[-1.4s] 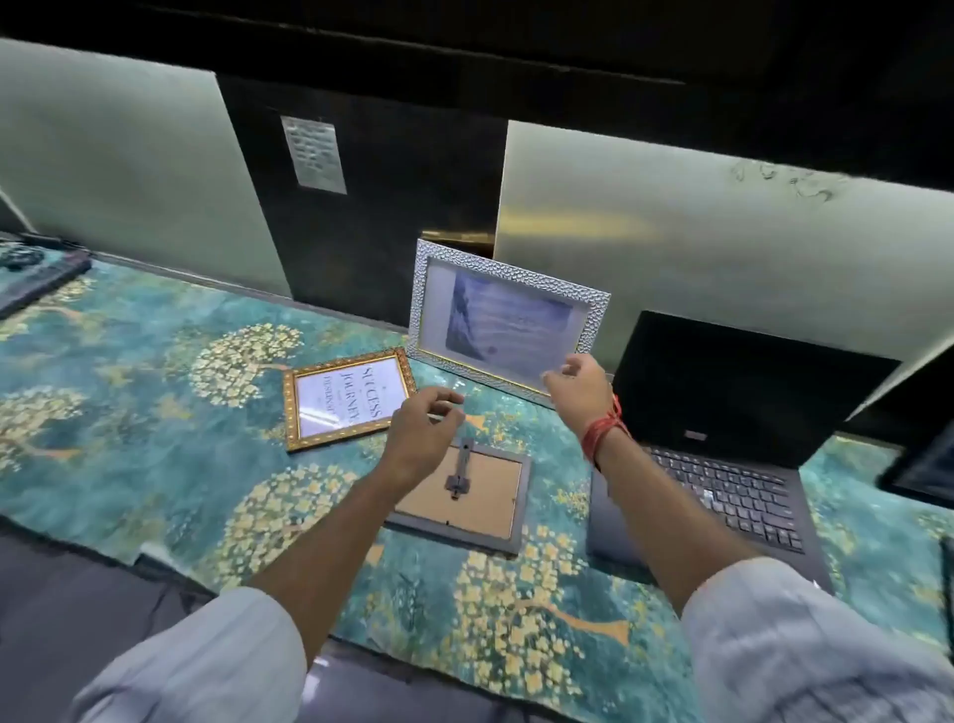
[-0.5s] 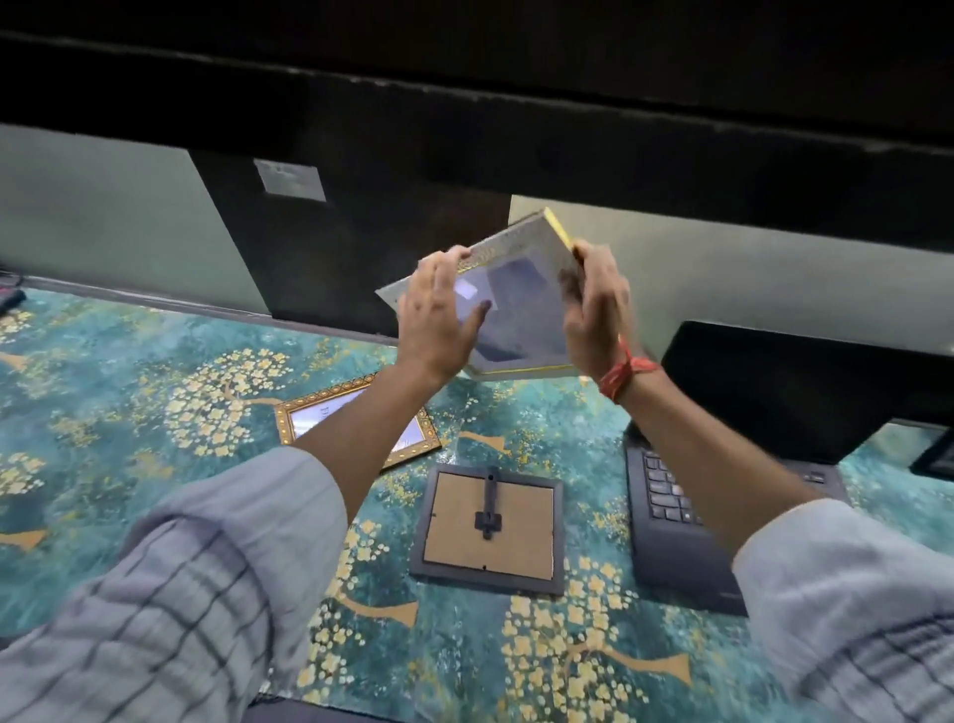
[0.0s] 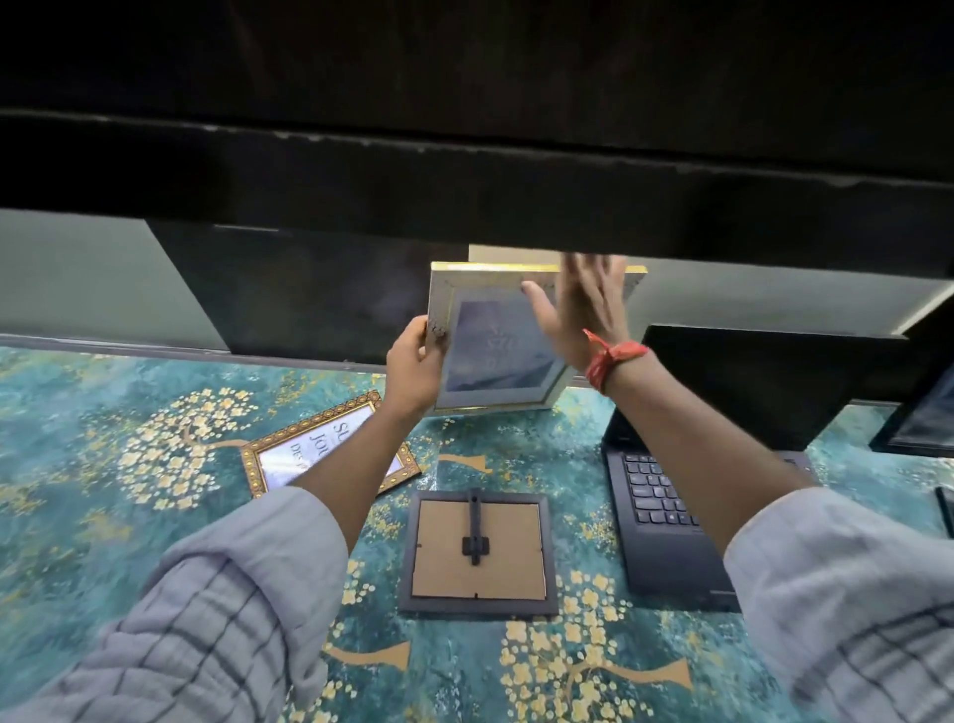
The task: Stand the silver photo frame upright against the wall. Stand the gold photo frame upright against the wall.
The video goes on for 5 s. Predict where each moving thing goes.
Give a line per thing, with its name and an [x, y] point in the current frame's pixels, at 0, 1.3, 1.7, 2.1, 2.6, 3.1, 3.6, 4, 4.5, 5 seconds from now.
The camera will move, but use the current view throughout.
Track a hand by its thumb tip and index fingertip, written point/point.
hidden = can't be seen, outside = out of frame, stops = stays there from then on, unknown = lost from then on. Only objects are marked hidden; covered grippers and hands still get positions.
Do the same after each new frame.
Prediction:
silver textured photo frame: [507, 340] [524, 316] stops
gold "Success" photo frame: [325, 450] [325, 450] [325, 450] [332, 462] [313, 434] [328, 406] [380, 343] stops
left hand: [446, 328]/[448, 328] [466, 340]/[458, 307] [378, 416]/[353, 402] [285, 508]/[256, 498] [256, 490]/[216, 467] [269, 410]/[270, 395] [319, 341]/[320, 326] [328, 354]/[327, 320] [363, 453]/[335, 423] [427, 621]/[406, 509]
right hand: [563, 280]/[588, 241] [576, 344]/[594, 320] [484, 402]/[518, 379] [395, 455]/[403, 435] [360, 402]/[362, 383] [355, 369]/[371, 346] [402, 369]/[424, 343] [404, 375]/[428, 340] [389, 455]/[411, 416] [461, 527]/[483, 492]

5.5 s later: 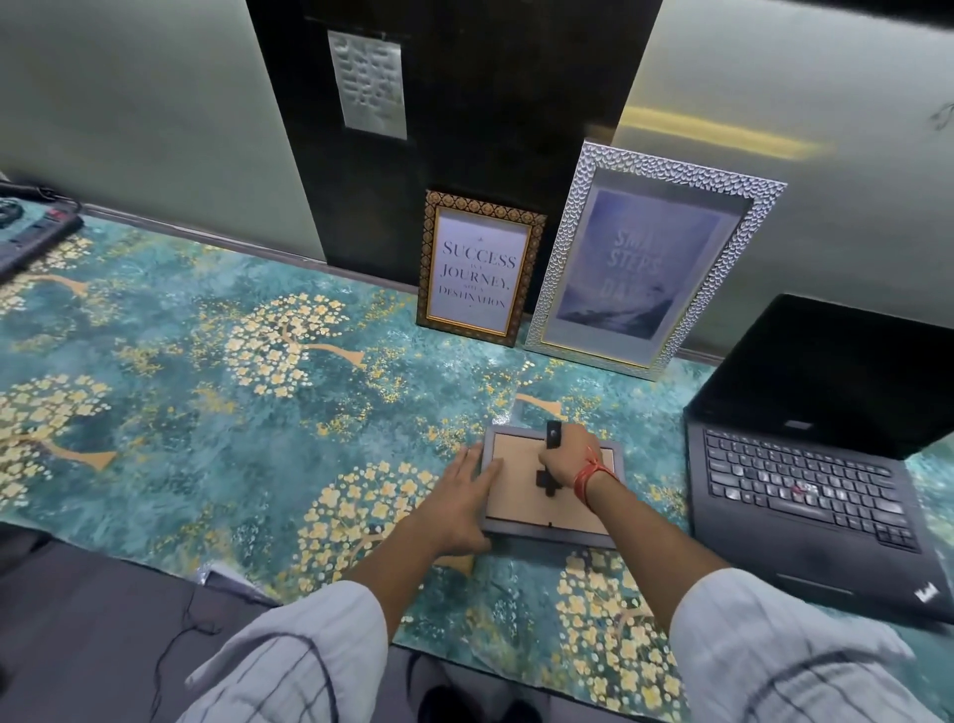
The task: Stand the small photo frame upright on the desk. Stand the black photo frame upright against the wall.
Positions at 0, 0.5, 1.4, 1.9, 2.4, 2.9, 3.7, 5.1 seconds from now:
small "Great Things" photo frame: [550, 486] [554, 452] [554, 439] [567, 446] [563, 452] [538, 433] [555, 428] [555, 428]
left hand: [497, 540]/[497, 451] [511, 454]/[520, 443] [508, 409]/[506, 418] [528, 444]/[523, 447] [522, 366]/[558, 443] [501, 349]/[533, 416] [772, 321]/[765, 309] outside
right hand: [549, 455]/[552, 453] [544, 415]/[549, 422] [539, 353]/[550, 378] [645, 415]/[631, 431] [640, 417]/[618, 430] [611, 398]/[596, 414] [841, 389]/[865, 373] outside

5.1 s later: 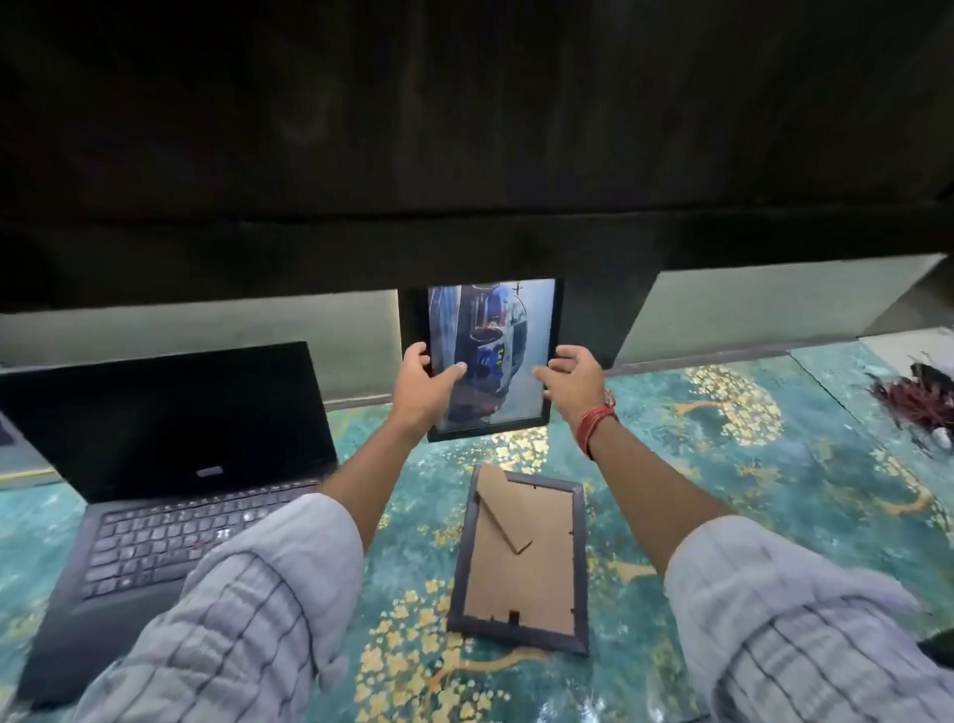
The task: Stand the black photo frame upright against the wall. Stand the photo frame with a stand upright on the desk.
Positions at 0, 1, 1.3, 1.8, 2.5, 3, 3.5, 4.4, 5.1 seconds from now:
black frame with car photo: [486, 346] [446, 325] [444, 358] stops
brown "Stay Focused" photo frame: [523, 556] [523, 556] [523, 556] [523, 556] [530, 562] [529, 557] [529, 541] [524, 551] [497, 508]
left hand: [463, 362]/[427, 342] [451, 406]/[434, 383] [447, 429]/[443, 420] [410, 430]/[362, 406] [519, 588]/[479, 506] [549, 657]/[508, 561] [516, 610]/[501, 578] [511, 622]/[493, 583] [429, 573]/[445, 553]
right hand: [532, 370]/[552, 354] [514, 302]/[505, 273] [464, 315]/[446, 296] [472, 334]/[448, 300] [493, 491]/[498, 481] [510, 503]/[511, 483] [505, 471]/[510, 459] [560, 499]/[562, 480] [559, 467]/[558, 465]

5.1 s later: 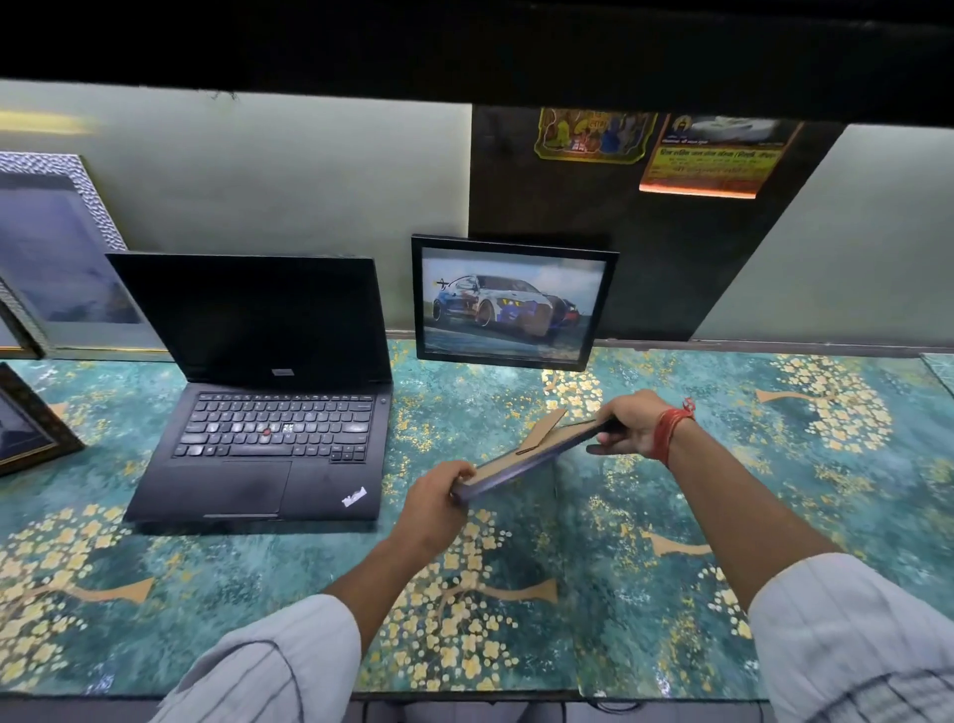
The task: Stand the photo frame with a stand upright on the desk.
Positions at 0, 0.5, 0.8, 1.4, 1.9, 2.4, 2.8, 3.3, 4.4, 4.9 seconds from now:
brown "Stay Focused" photo frame: [534, 453] [527, 475] [525, 476] [530, 469] [531, 469] [525, 472] [519, 477] [529, 449] [525, 443] [549, 439]
left hand: [457, 497]/[474, 483] [437, 478]/[454, 477] [446, 478]/[457, 475] [464, 450]/[479, 446] [469, 416]/[468, 429] [467, 395]/[475, 419] [458, 405]/[467, 423] [474, 360]/[474, 382] [463, 371]/[481, 411] [489, 375]/[508, 402]
right hand: [605, 424]/[603, 421] [589, 447]/[596, 473] [572, 463]/[578, 478] [577, 429]/[572, 447] [594, 413]/[569, 447] [567, 436]/[563, 465] [549, 425]/[551, 456] [558, 445]/[556, 444] [607, 398]/[536, 428] [581, 431]/[558, 431]

